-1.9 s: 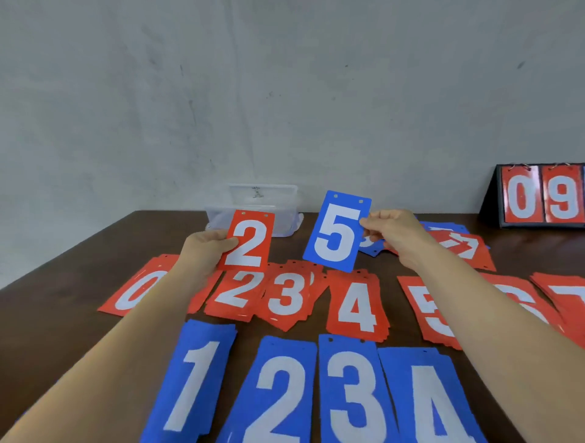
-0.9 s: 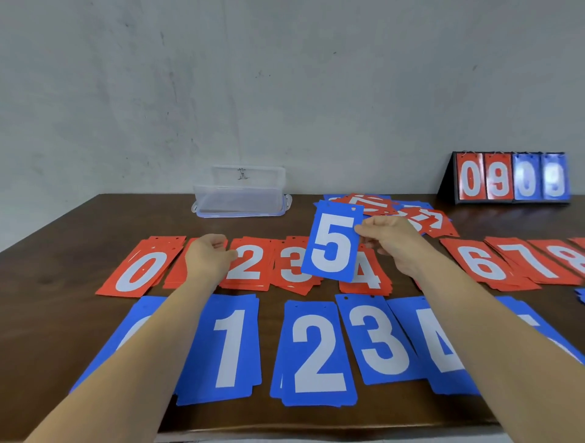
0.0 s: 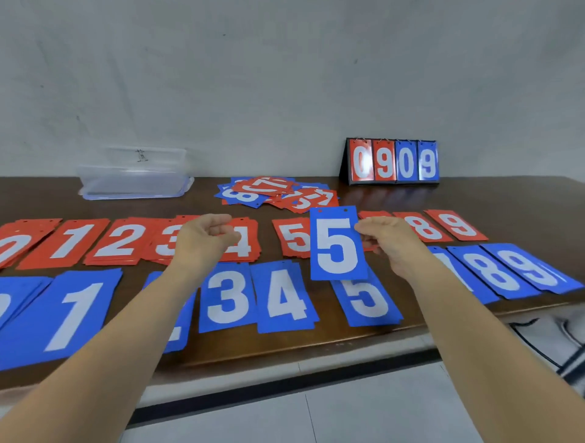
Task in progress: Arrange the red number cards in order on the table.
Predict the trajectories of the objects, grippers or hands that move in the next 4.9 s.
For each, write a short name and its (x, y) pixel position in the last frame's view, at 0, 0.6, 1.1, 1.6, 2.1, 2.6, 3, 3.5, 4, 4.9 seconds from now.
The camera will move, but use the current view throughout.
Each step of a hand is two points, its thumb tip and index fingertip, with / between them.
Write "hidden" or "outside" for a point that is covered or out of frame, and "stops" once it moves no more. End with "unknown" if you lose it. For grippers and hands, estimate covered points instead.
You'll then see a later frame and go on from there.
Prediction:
blue number 5 card: (336, 244) (337, 285) (327, 284) (342, 311) (342, 311) hidden hidden hidden hidden hidden
red number 7 card: (270, 185) (270, 185) (270, 185) (270, 185) (270, 185) (273, 184) (285, 192) (294, 192) (268, 174) (232, 183)
red number 0 card: hidden hidden hidden hidden (263, 185) (263, 185) (263, 185) (263, 185) (273, 173) (291, 152)
left hand: (239, 235)/(231, 218) (294, 253)/(285, 235) (301, 253)/(293, 235) (288, 205)/(283, 191) (260, 193)/(256, 184) (250, 198)/(248, 191) (253, 201)/(255, 193) (245, 197)/(240, 187) (262, 169)/(262, 172) (229, 179)/(225, 178)
right hand: (354, 223)/(357, 230) (368, 271)/(371, 265) (360, 278)/(364, 263) (340, 213)/(343, 202) (303, 194)/(309, 183) (279, 190)/(281, 187) (296, 187)/(303, 181) (306, 189)/(311, 185) (280, 174)/(281, 175) (297, 159)/(300, 167)

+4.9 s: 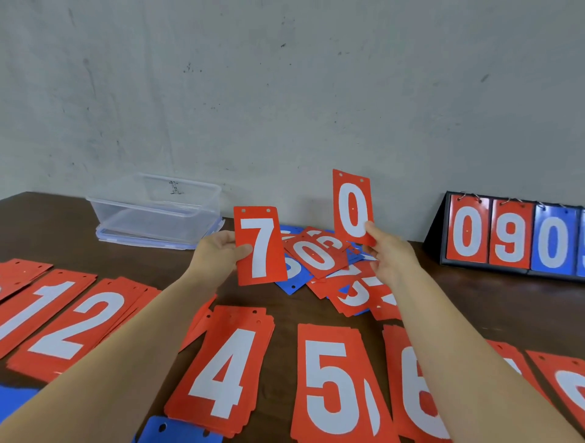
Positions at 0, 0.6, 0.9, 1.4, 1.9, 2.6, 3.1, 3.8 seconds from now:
red number 7 card: (260, 245) (237, 249) (242, 252) (229, 269) (224, 268) (276, 216) (281, 234) (157, 245)
red number 0 card: (353, 208) (301, 228) (272, 228) (250, 244) (247, 244) hidden hidden hidden
red number 0 card: (315, 255) (315, 255) (314, 254) (312, 254) (324, 208) (261, 237) (202, 234) (36, 230)
left hand: (250, 245)/(249, 239) (225, 248)/(221, 235) (231, 249)/(219, 228) (234, 241)/(237, 245) (231, 237)/(232, 241) (245, 239)/(252, 236) (183, 233)/(190, 232) outside
right hand: (361, 223)/(363, 234) (319, 232)/(319, 238) (288, 235)/(287, 240) (312, 258)/(340, 250) (338, 218)/(338, 223) (284, 239)/(283, 249) (297, 242)/(296, 245) (169, 253)/(164, 255)

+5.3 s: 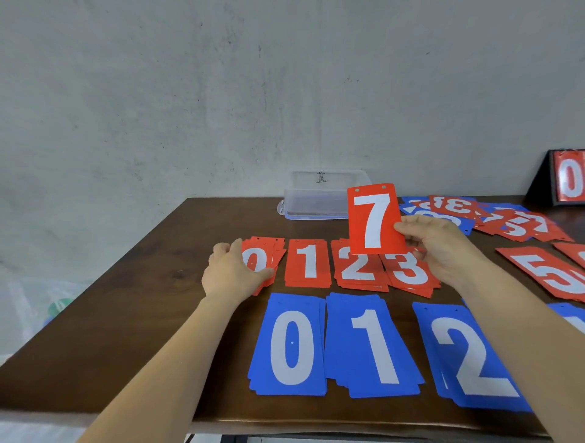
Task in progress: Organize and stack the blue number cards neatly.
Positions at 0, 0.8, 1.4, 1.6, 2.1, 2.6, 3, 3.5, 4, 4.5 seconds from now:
red number 7 card: (375, 219) (412, 225) (535, 243) outside outside outside outside stops
red number 0 card: (255, 261) (243, 256) stops
red number 3 card: (457, 206) (457, 206) (457, 206) (457, 206) (457, 206) (457, 206) (457, 206) (457, 206) (457, 206) (470, 217)
left hand: (272, 267)/(237, 239) (314, 246)/(290, 220) (443, 253)/(429, 229) (499, 252)/(483, 231) outside/(567, 220) (578, 252)/(555, 227) (550, 236)/(529, 212) (457, 214)/(444, 201) (478, 221)/(457, 211) (465, 212)/(442, 205)
right hand: (391, 221)/(389, 221) (436, 230)/(433, 231) (575, 252)/(577, 252) outside outside outside outside (536, 215)/(531, 210) (501, 222)/(492, 214) (498, 210)/(498, 197)

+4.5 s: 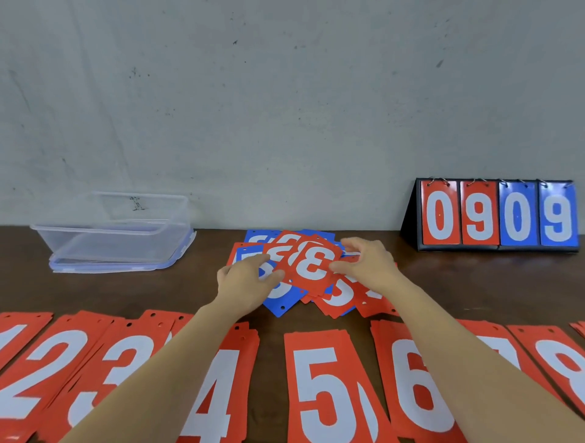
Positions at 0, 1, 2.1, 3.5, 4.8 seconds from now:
red number 3 card: (314, 263) (337, 244) (335, 230) (206, 250) (281, 249)
red number 3 card: (294, 253) (341, 216) (287, 249) hidden hidden
blue number 8 card: (279, 288) (279, 288) (279, 288) (277, 269) (322, 251)
left hand: (282, 265)/(268, 250) (291, 250)/(278, 245) (280, 242)/(283, 239) (198, 247)/(194, 242) (296, 241)/(296, 248)
right hand: (328, 262)/(342, 240) (363, 240)/(364, 242) (352, 232)/(351, 235) (291, 279)/(297, 255) (348, 244)/(350, 243)

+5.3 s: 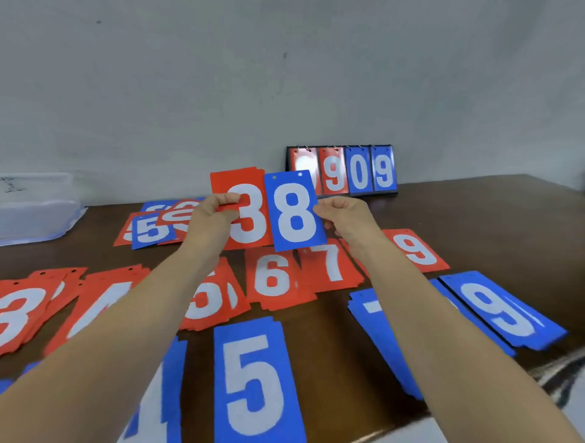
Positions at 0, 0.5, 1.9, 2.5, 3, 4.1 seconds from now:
red number 3 card: (241, 209) (298, 247) (243, 274) (57, 335) (92, 354) (75, 396)
blue number 8 card: (294, 210) (440, 283) (439, 310) stops
left hand: (234, 211)/(239, 196) (314, 254)/(285, 230) (243, 289)/(212, 262) outside outside (57, 280)/(48, 246)
right hand: (317, 208)/(313, 212) (459, 271)/(453, 273) (342, 280)/(341, 266) (108, 321)/(118, 303) (50, 376)/(77, 345) (187, 268)/(184, 267)

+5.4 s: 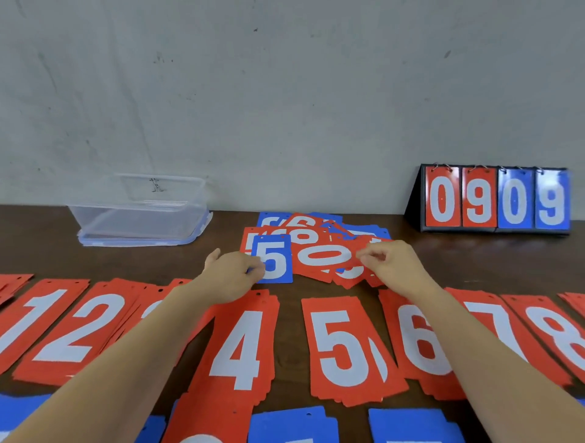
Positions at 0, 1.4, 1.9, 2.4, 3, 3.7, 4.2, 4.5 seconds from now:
red number 0 card: (325, 255) (239, 228) (252, 235) (264, 240) (282, 237) (321, 243) (305, 246) (249, 243)
red number 6 card: (300, 236) (300, 236) (341, 244) (342, 244) (375, 223) (425, 307) (416, 319) (411, 321)
left hand: (261, 265)/(265, 264) (234, 229)/(238, 228) (248, 234)/(245, 229) (260, 239)/(258, 236) (278, 235)/(275, 230) (320, 240)/(308, 235) (305, 244)/(295, 239) (246, 242)/(240, 239)
right hand: (363, 254)/(355, 254) (317, 231)/(311, 221) (368, 248)/(362, 242) (345, 258)/(362, 237) (385, 228)/(388, 229) (457, 320)/(457, 324) (432, 318)/(448, 327) (351, 272)/(361, 272)

